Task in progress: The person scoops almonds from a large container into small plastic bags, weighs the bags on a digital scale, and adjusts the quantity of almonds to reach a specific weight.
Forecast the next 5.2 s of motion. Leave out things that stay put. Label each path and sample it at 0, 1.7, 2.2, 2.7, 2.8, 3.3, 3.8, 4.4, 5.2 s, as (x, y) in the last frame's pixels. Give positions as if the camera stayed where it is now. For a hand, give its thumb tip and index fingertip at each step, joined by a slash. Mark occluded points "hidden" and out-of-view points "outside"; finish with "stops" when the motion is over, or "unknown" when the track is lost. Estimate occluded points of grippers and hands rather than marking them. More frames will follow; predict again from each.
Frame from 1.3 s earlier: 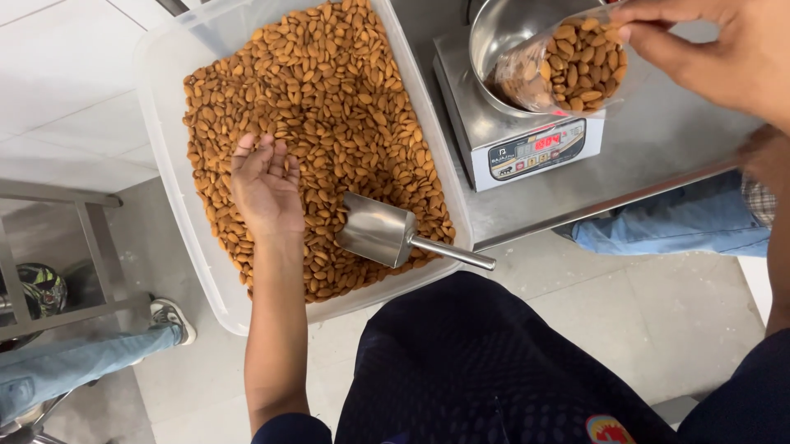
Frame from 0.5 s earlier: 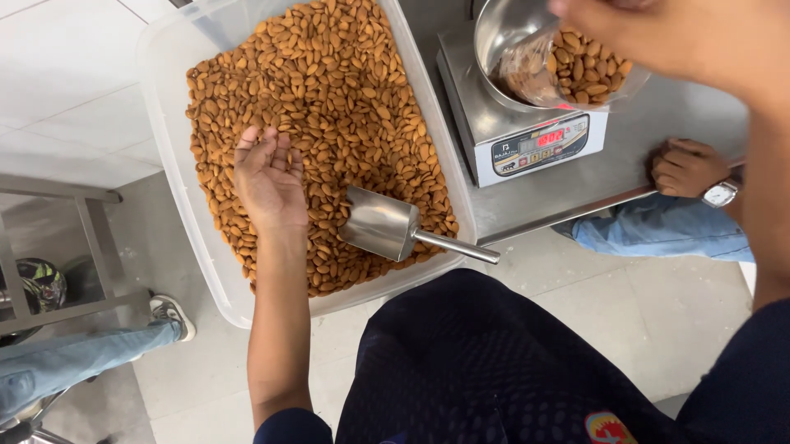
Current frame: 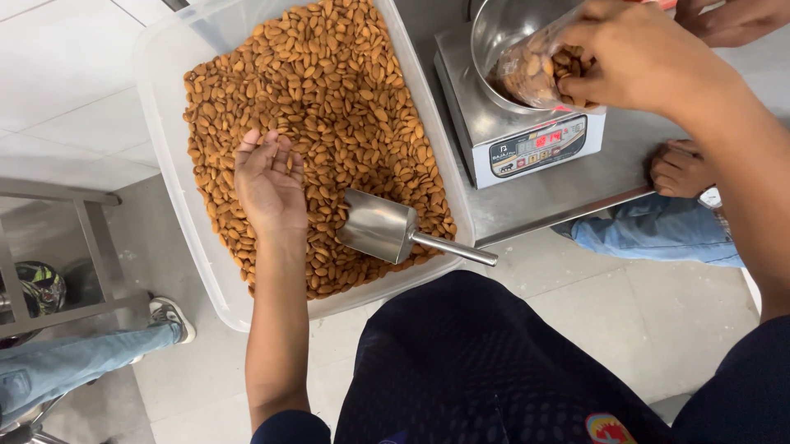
clear bag filled with almonds: (541, 69) (534, 22) hidden hidden hidden hidden hidden hidden hidden
left hand: (266, 144)/(253, 133) (273, 137)/(265, 128) (268, 138)/(263, 128) (256, 140)/(250, 135) (252, 141)/(245, 135) (275, 156)/(302, 166) (435, 149)/(406, 149) (309, 112)/(254, 50) (311, 175)/(307, 154)
right hand: (572, 92)/(569, 55) (397, 97)/(377, 78) unknown

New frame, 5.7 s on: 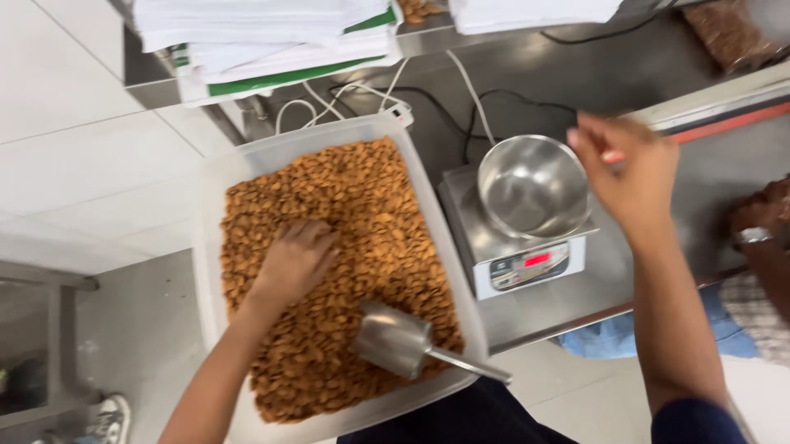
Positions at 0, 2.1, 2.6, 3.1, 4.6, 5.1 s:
clear plastic bag: hidden outside (573, 81) (579, 189) (366, 218) (352, 215)
left hand: (335, 252)/(334, 236) outside outside (495, 89)/(491, 113) (350, 272)/(341, 270) (378, 246)/(364, 221)
right hand: (571, 138)/(581, 123) outside/(603, 2) unknown

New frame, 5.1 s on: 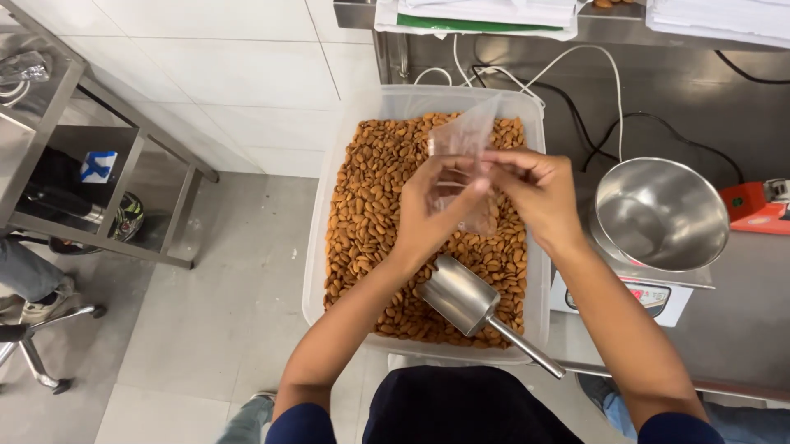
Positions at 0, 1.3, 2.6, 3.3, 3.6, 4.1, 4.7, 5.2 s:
clear plastic bag: (467, 154) (491, 170) (468, 148) (454, 111) (477, 139) (477, 138) (463, 135) (471, 140)
left hand: (484, 187)/(477, 163) (434, 158)/(439, 167) (430, 156)/(426, 126) (404, 121)/(389, 61) (444, 118)/(439, 109) (488, 186)/(499, 165) (483, 196)/(496, 169) (484, 196)/(494, 174)
right hand: (488, 170)/(484, 155) (542, 129)/(559, 153) (485, 157)/(499, 134) (506, 118)/(520, 86) (500, 166)/(472, 148) (455, 162)/(455, 131) (448, 148)/(447, 113) (449, 149)/(445, 133)

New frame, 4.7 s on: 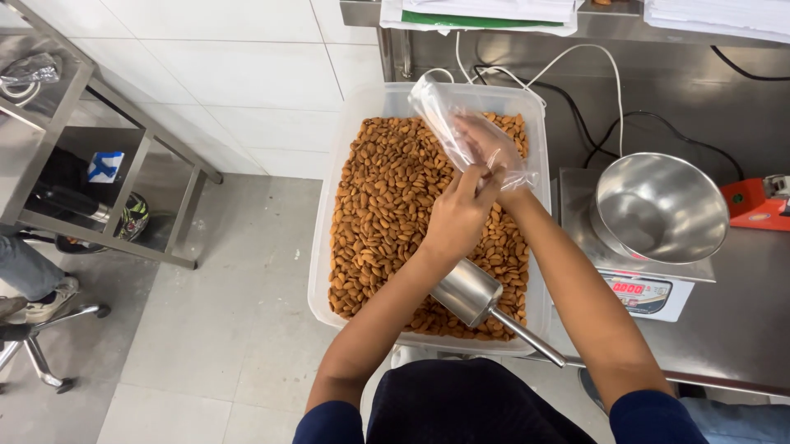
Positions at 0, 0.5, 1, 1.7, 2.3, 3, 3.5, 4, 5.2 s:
clear plastic bag: (467, 133) (474, 140) (473, 150) (485, 154) (483, 153) (549, 153) (673, 190) (671, 206) (658, 210)
left hand: (485, 194)/(499, 167) (487, 193)/(497, 172) (484, 189)/(494, 168) (483, 182)/(462, 158) (458, 185)/(451, 161) (531, 175)/(507, 148) (691, 189)/(646, 172) (660, 201)/(640, 195) (645, 220)/(634, 227)
right hand: (451, 147)/(451, 112) (452, 148)/(448, 131) (451, 163)/(450, 130) (466, 141)/(462, 140) (469, 171)/(459, 176) (595, 172)/(612, 160) (746, 183)/(755, 168) (749, 215)/(757, 191) (712, 233)/(738, 188)

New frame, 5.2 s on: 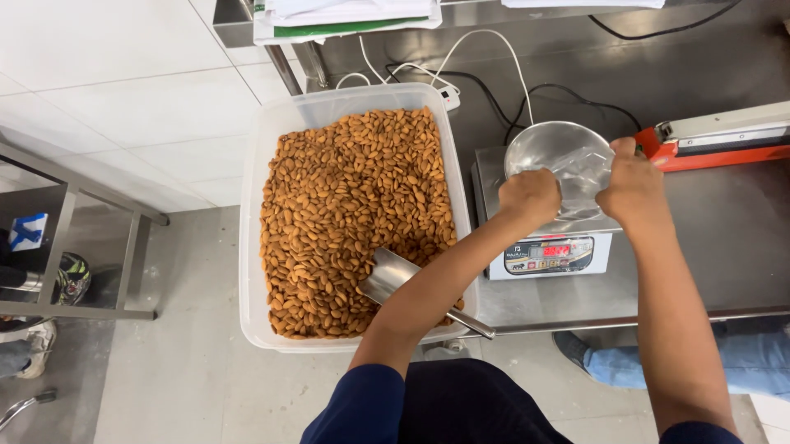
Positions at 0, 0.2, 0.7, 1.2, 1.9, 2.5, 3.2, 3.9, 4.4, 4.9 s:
metal scoop: (405, 284) (405, 284) (405, 284) (398, 258) (389, 243) (358, 232) (359, 216) (431, 260) (442, 270) (483, 270)
left hand: (549, 194)/(543, 202) (570, 182)/(538, 209) (367, 232)/(356, 238) (259, 265)/(226, 251) (254, 264)/(229, 246) (258, 267)/(234, 248) (245, 268)/(228, 253) (323, 190)/(320, 174) (374, 227)/(376, 222) (403, 206)/(407, 196)
right hand: (608, 193)/(618, 148) (583, 193)/(636, 141) (446, 318)/(465, 275) (420, 278)/(435, 266) (407, 252)/(430, 265) (370, 239)/(388, 261) (389, 232)/(406, 257) (460, 279)/(476, 302) (474, 287)/(488, 307) (520, 297)/(520, 313)

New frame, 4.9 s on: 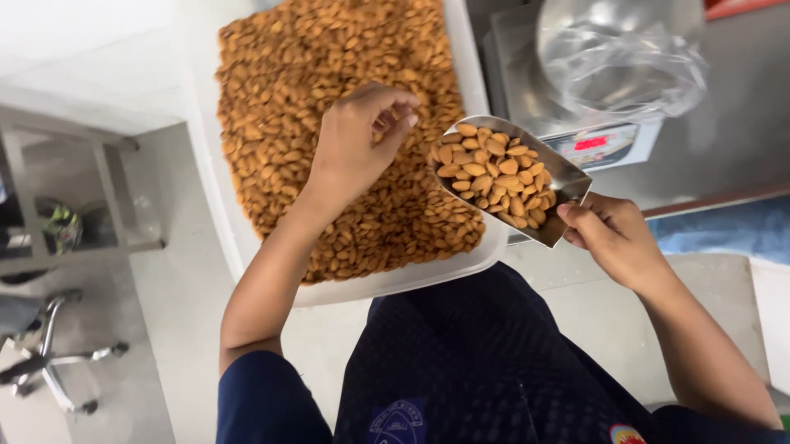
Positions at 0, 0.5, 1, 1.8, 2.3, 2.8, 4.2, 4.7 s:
clear plastic bag: (627, 72) (608, 68) (612, 49) (631, 46) (621, 52) (616, 46) (571, 65) (571, 65)
metal scoop: (521, 183) (687, 156) (687, 117) (724, 56) (750, 13) (740, 102) (453, 126) (408, 122)
left hand: (413, 119)/(416, 104) (576, 104)/(547, 100) (602, 76)/(571, 69) (595, 32)/(576, 53) (600, 28)/(584, 41) outside (262, 209)/(255, 228) (252, 214)/(246, 223)
right hand: (568, 209)/(566, 226) (723, 202)/(710, 230) (729, 146)/(719, 183) unknown

